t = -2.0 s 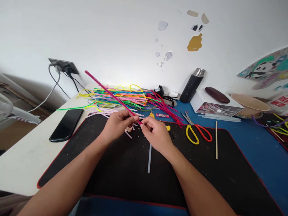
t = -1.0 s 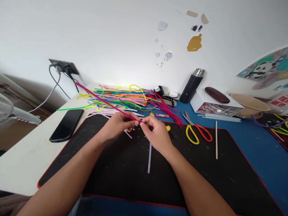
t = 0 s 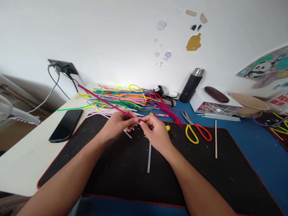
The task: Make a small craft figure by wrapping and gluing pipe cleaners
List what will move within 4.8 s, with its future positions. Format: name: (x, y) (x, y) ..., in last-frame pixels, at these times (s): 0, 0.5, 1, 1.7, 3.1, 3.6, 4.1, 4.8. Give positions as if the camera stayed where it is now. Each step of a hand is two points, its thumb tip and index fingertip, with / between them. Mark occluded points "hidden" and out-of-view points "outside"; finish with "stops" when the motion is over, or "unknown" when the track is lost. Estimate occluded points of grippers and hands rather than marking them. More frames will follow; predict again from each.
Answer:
magenta pipe cleaner: (109, 104) (111, 104) (108, 106) (133, 99) (117, 100) (139, 103) (123, 94) (115, 107)
right hand: (141, 122)/(142, 124) (143, 122)/(143, 124) (143, 123)/(143, 125) (141, 129)/(141, 131) (142, 123)/(142, 125) (141, 127)/(141, 129) (141, 124)/(141, 125) (142, 121)/(143, 123)

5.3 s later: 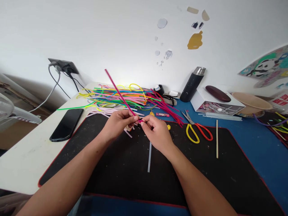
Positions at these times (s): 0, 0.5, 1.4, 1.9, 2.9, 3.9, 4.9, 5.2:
magenta pipe cleaner: (122, 98) (145, 99) (127, 99) (116, 100) (123, 97) (134, 95) (144, 94) (130, 92)
left hand: (141, 118)/(137, 121) (142, 121)/(139, 124) (140, 124)/(141, 122) (141, 120)/(138, 118) (144, 122)/(139, 124) (143, 119)/(138, 123) (143, 120)/(139, 122) (142, 117)/(138, 121)

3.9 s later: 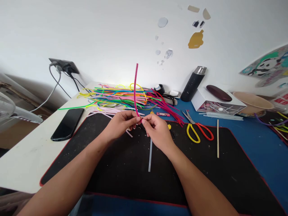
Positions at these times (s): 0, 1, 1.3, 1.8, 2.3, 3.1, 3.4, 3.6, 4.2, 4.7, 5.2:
magenta pipe cleaner: (135, 94) (144, 93) (131, 92) (121, 101) (120, 99) (125, 95) (145, 95) (150, 98) (131, 101) (125, 99) (120, 105)

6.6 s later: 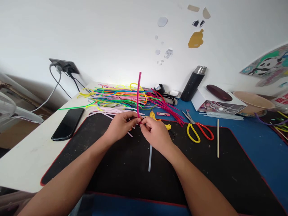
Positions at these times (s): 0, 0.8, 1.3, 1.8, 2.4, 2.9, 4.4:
magenta pipe cleaner: (138, 98) (125, 100) (135, 98) (133, 95) (125, 97) (118, 103) (120, 107)
right hand: (142, 125)/(142, 127) (144, 123)/(143, 124) (143, 125)/(142, 126) (143, 123)/(142, 124) (144, 119)/(144, 123) stops

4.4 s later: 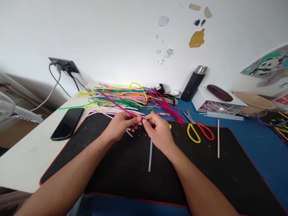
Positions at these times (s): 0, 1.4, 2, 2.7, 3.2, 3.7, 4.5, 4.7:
magenta pipe cleaner: (119, 106) (125, 102) (138, 104) (126, 99) (124, 101) (127, 101) (141, 101) (137, 101)
left hand: (144, 119)/(141, 122) (139, 122)/(139, 122) (139, 123)/(139, 126) (143, 120)/(140, 121) (145, 119)/(141, 120) (143, 117)/(139, 121) (143, 121)/(140, 123) (141, 122)/(140, 123)
right hand: (143, 120)/(144, 124) (143, 124)/(143, 127) (143, 127)/(143, 129) (142, 122)/(143, 124) (144, 121)/(144, 123) (145, 122)/(145, 124) (144, 125)/(144, 127) (143, 126)/(143, 127)

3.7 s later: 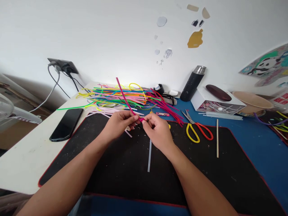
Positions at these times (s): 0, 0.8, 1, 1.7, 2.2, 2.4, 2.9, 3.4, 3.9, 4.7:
magenta pipe cleaner: (126, 101) (140, 101) (137, 101) (127, 105) (121, 104) (122, 107) (120, 106) (121, 103) (139, 104) (128, 102)
left hand: (142, 117)/(138, 122) (142, 121)/(140, 123) (140, 122)/(139, 124) (139, 125)/(139, 126) (143, 119)/(139, 120) (144, 120)/(140, 120) (142, 118)/(140, 121) (142, 118)/(138, 121) (140, 123)/(139, 125) (140, 123)/(138, 125)

